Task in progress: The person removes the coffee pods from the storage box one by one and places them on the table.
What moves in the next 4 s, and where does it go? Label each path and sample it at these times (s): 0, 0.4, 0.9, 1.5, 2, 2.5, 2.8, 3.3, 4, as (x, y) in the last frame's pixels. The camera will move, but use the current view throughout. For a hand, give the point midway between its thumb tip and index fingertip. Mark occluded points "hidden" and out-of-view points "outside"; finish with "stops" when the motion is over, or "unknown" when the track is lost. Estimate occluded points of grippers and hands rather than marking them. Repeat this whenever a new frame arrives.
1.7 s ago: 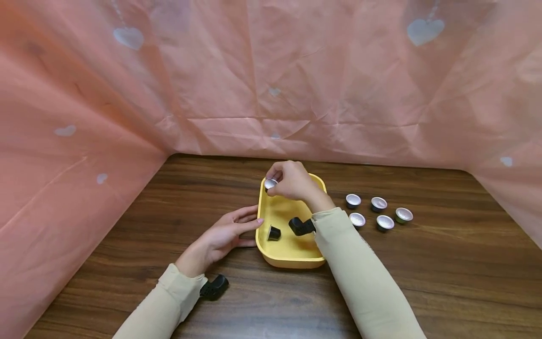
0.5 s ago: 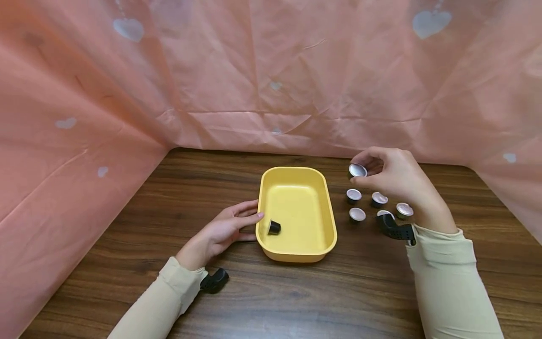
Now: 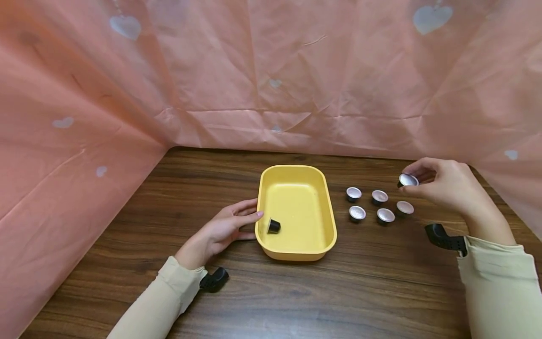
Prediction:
black coffee pod with silver lid: (407, 181) (417, 200) (386, 223) (374, 234) (375, 235) (375, 235) (375, 235) (375, 235) hidden
right hand: (405, 182) (414, 203) (384, 227) (373, 239) (381, 233) (428, 197) (423, 194) (380, 185) unknown

